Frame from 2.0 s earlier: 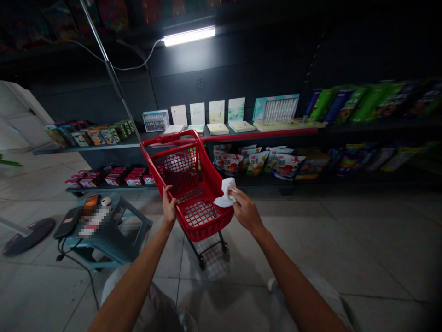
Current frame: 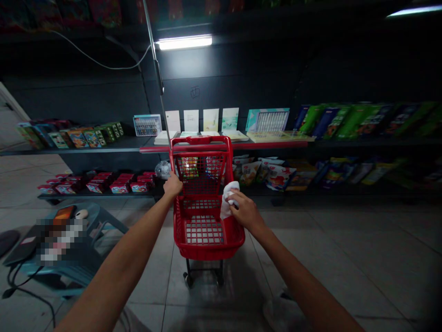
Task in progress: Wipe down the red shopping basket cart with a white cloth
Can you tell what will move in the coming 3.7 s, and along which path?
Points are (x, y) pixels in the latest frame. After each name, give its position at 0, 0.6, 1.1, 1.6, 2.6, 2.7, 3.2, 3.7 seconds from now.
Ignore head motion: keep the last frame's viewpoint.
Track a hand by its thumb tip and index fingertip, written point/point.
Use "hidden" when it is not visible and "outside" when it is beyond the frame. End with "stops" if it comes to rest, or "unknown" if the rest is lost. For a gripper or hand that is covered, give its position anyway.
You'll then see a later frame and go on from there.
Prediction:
red shopping cart: (205, 201) (207, 210) (204, 207) (205, 204) (206, 204) (206, 204) (207, 205) (210, 200)
white cloth: (229, 198) (182, 156) (216, 156) (211, 165) (189, 175) (188, 175) (201, 169) (208, 198)
right hand: (233, 205)/(226, 201) (185, 161)/(177, 156) (216, 164)/(219, 155) (208, 168)/(213, 160) unknown

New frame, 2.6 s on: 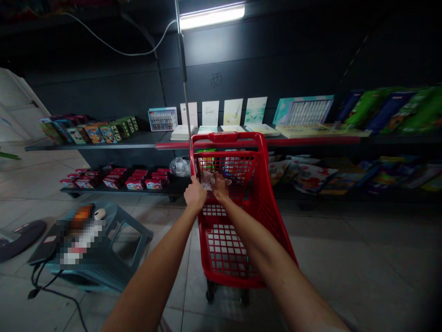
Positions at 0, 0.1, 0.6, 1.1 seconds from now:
white cloth: (212, 175) (210, 176) (226, 169) (231, 202)

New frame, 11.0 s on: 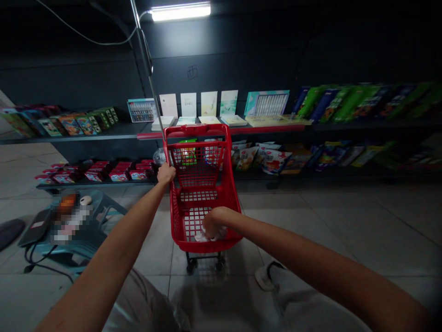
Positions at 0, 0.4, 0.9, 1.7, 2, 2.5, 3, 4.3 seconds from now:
red shopping cart: (202, 192) (198, 190) (199, 190) (196, 188) (193, 189) (190, 191) (193, 192) (210, 180)
white cloth: (206, 234) (215, 226) (220, 224) (209, 222) (207, 223) (202, 222) (209, 199) hidden
left hand: (173, 168)/(170, 167) (170, 167)/(167, 168) (170, 165)/(167, 167) (182, 201)/(178, 193) (188, 226)/(185, 235) (176, 233)/(171, 244) (166, 233)/(159, 243) (168, 197)/(169, 193)
right hand: (208, 239)/(210, 239) (219, 230)/(217, 230) (224, 233)/(225, 231) (204, 226)/(212, 224) (203, 228)/(210, 227) (194, 237)/(204, 233) (209, 192)/(214, 192) unknown

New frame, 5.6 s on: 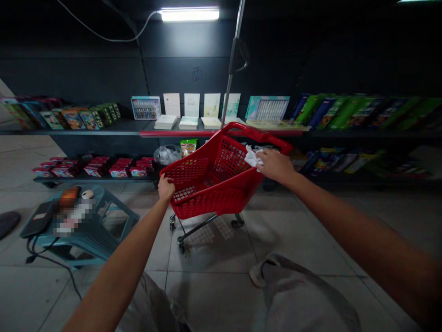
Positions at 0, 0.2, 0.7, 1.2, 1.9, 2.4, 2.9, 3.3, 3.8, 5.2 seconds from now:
white cloth: (253, 159) (240, 167) (215, 183) (246, 181) (200, 204) (217, 196) (232, 189) (242, 184) (218, 201) hidden
right hand: (252, 163)/(255, 157) (237, 174)/(237, 170) (221, 191)/(216, 185) (237, 183)/(241, 182) (209, 204)/(206, 200) unknown

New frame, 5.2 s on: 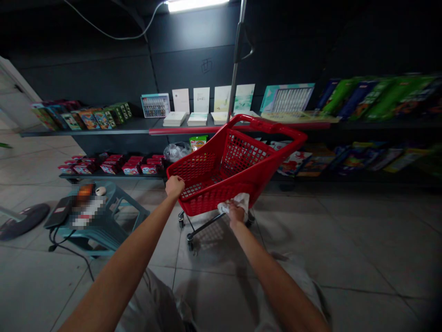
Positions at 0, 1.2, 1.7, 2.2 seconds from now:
left hand: (182, 183)/(184, 182) (171, 171)/(174, 170) (215, 176)/(208, 178) (216, 176)/(208, 179)

